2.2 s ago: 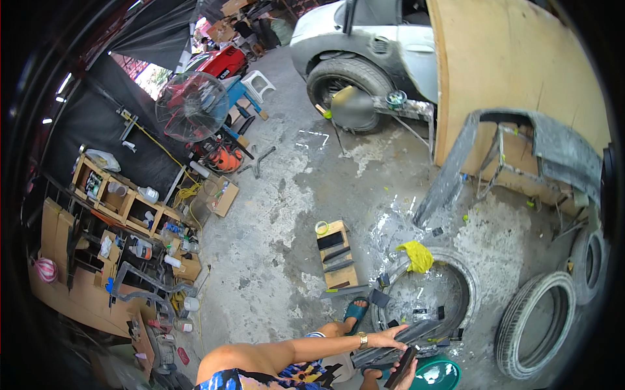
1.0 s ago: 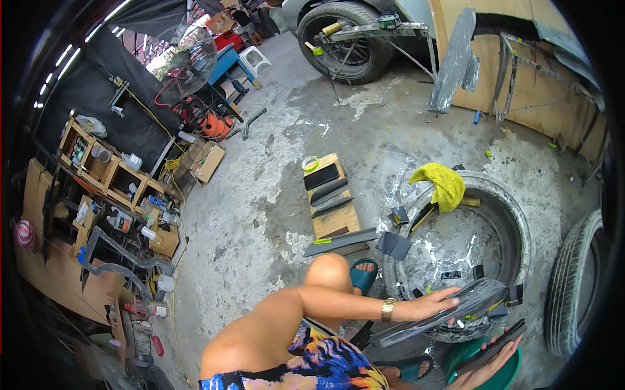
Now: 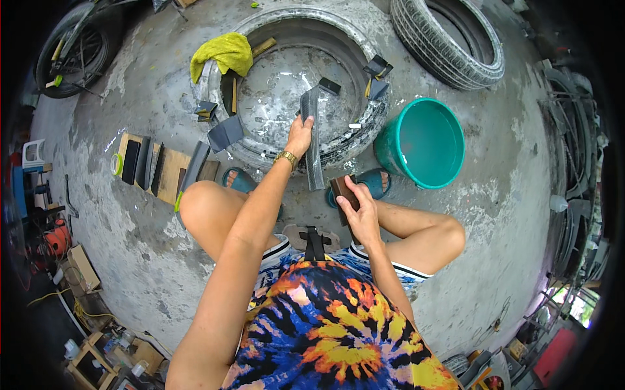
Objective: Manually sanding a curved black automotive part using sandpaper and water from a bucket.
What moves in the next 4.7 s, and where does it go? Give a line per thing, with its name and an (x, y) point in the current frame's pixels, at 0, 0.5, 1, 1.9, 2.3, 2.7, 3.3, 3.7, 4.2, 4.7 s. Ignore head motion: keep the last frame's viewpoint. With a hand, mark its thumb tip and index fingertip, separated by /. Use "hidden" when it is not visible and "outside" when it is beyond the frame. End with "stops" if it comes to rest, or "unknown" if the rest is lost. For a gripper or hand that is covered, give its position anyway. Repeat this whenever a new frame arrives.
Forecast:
dark sanding block with sandpaper: (346, 199) (337, 195) (338, 189) (336, 197) (335, 178) (333, 199) (334, 200) (338, 181) (337, 194) (333, 200)
right hand: (340, 199)/(347, 178) (327, 202)/(329, 180) (330, 196)/(333, 176) (330, 199)/(332, 179) (330, 186)/(333, 166) (327, 199)/(329, 179) (326, 206)/(330, 184) (330, 188)/(338, 167) (329, 196)/(333, 176) (325, 205)/(329, 186)

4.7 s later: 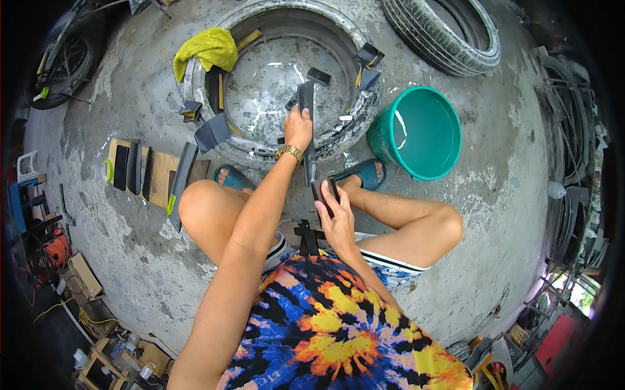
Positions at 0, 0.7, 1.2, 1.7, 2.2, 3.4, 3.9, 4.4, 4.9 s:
dark sanding block with sandpaper: (327, 196) (329, 177) (330, 186) (325, 196) (326, 171) (327, 166) (326, 177) (324, 193) (325, 183)
right hand: (320, 202)/(323, 182) (321, 182)/(327, 161) (321, 190)/(325, 170) (316, 200)/(321, 180) (319, 177)/(325, 156) (319, 173)/(325, 151) (317, 183)/(323, 163) (317, 196)/(321, 176) (316, 187)/(322, 167)

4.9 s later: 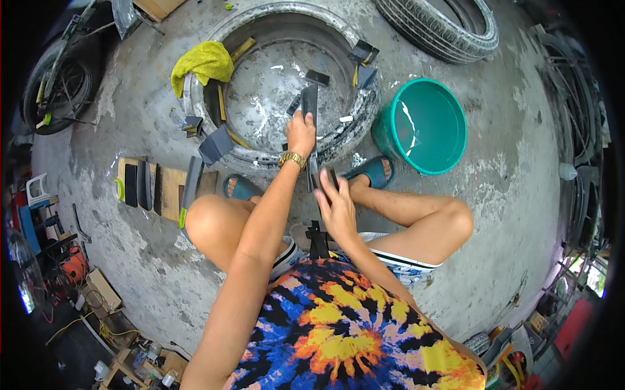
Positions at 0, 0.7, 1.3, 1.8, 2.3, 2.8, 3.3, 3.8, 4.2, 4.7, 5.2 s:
dark sanding block with sandpaper: (328, 186) (329, 186) (328, 184) (330, 198) (423, 130) (428, 152) (342, 190) (335, 222) (335, 186) (331, 188) (328, 197)
right hand: (320, 191)/(324, 170) (319, 193)/(325, 169) (319, 189)/(326, 168) (321, 205)/(327, 186) (416, 122)/(423, 111) (419, 143)/(420, 129) (346, 202)/(323, 164) (341, 224)/(313, 204) (331, 193)/(332, 168) (324, 194)/(324, 172) (322, 203)/(323, 183)

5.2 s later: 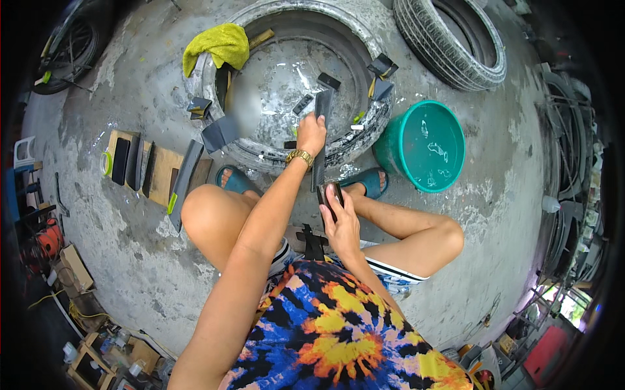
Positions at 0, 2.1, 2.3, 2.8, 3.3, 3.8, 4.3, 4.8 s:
dark sanding block with sandpaper: (331, 200) (336, 181) (333, 195) (329, 194) (332, 179) (329, 203) (333, 188) (332, 179)
right hand: (324, 204)/(328, 184) (329, 188)/(336, 170) (327, 198)/(332, 179) (322, 194)/(329, 176) (326, 181)/(334, 162) (322, 207)/(328, 187) (324, 192)/(330, 173) (323, 186)/(330, 165)

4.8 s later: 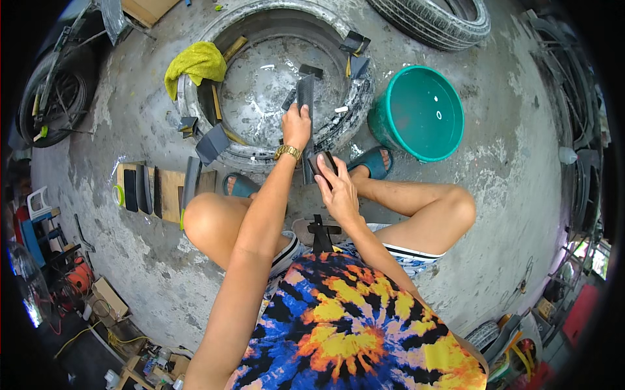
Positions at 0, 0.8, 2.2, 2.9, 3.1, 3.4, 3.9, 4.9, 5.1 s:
dark sanding block with sandpaper: (326, 170) (328, 177) (328, 163) (331, 180) (325, 163) (327, 176) (326, 158) (327, 186) (327, 174)
right hand: (319, 178)/(321, 156) (321, 183)/(323, 161) (321, 170)/(324, 150) (327, 186)/(324, 167) (324, 169)/(320, 150) (322, 182)/(318, 164) (324, 166)/(320, 147) (325, 193)/(320, 175) (326, 181)/(322, 162)

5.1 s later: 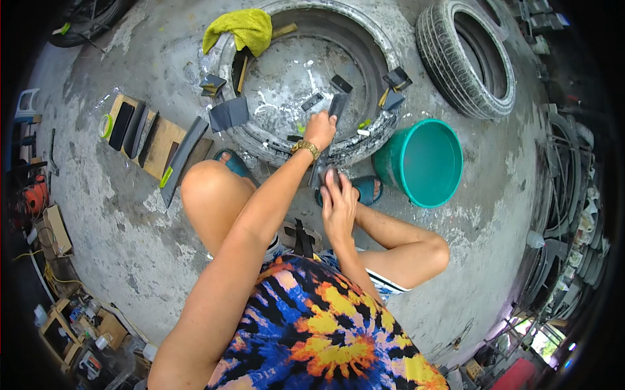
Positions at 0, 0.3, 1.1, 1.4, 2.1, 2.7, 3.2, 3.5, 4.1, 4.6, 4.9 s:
curved black automotive trim part: (327, 141) (327, 141) (327, 140) (327, 140) (328, 140) (322, 140) (315, 136) (316, 137) (316, 137) (309, 104) (282, 88)
dark sanding block with sandpaper: (330, 184) (330, 191) (333, 179) (332, 179) (328, 199) (327, 192) (332, 174) (332, 173) (331, 172) (342, 152) (298, 145)
left hand: (335, 115)/(327, 120) (335, 116)/(327, 119) (335, 115)/(328, 118) (337, 115)/(329, 117) (335, 115)/(327, 117) (331, 115)/(324, 117) (329, 114)/(320, 116) (328, 116)/(319, 118) (330, 116)/(319, 114) (322, 82)/(313, 89) (291, 55)/(290, 65)
right hand: (326, 191)/(330, 172) (325, 196)/(330, 179) (328, 183)/(333, 167) (326, 185)/(332, 167) (323, 201)/(328, 183) (322, 191)/(327, 173) (320, 179)/(328, 160) (321, 178)/(329, 159) (320, 180)/(328, 161) (334, 154)/(342, 137) (293, 156)/(290, 136)

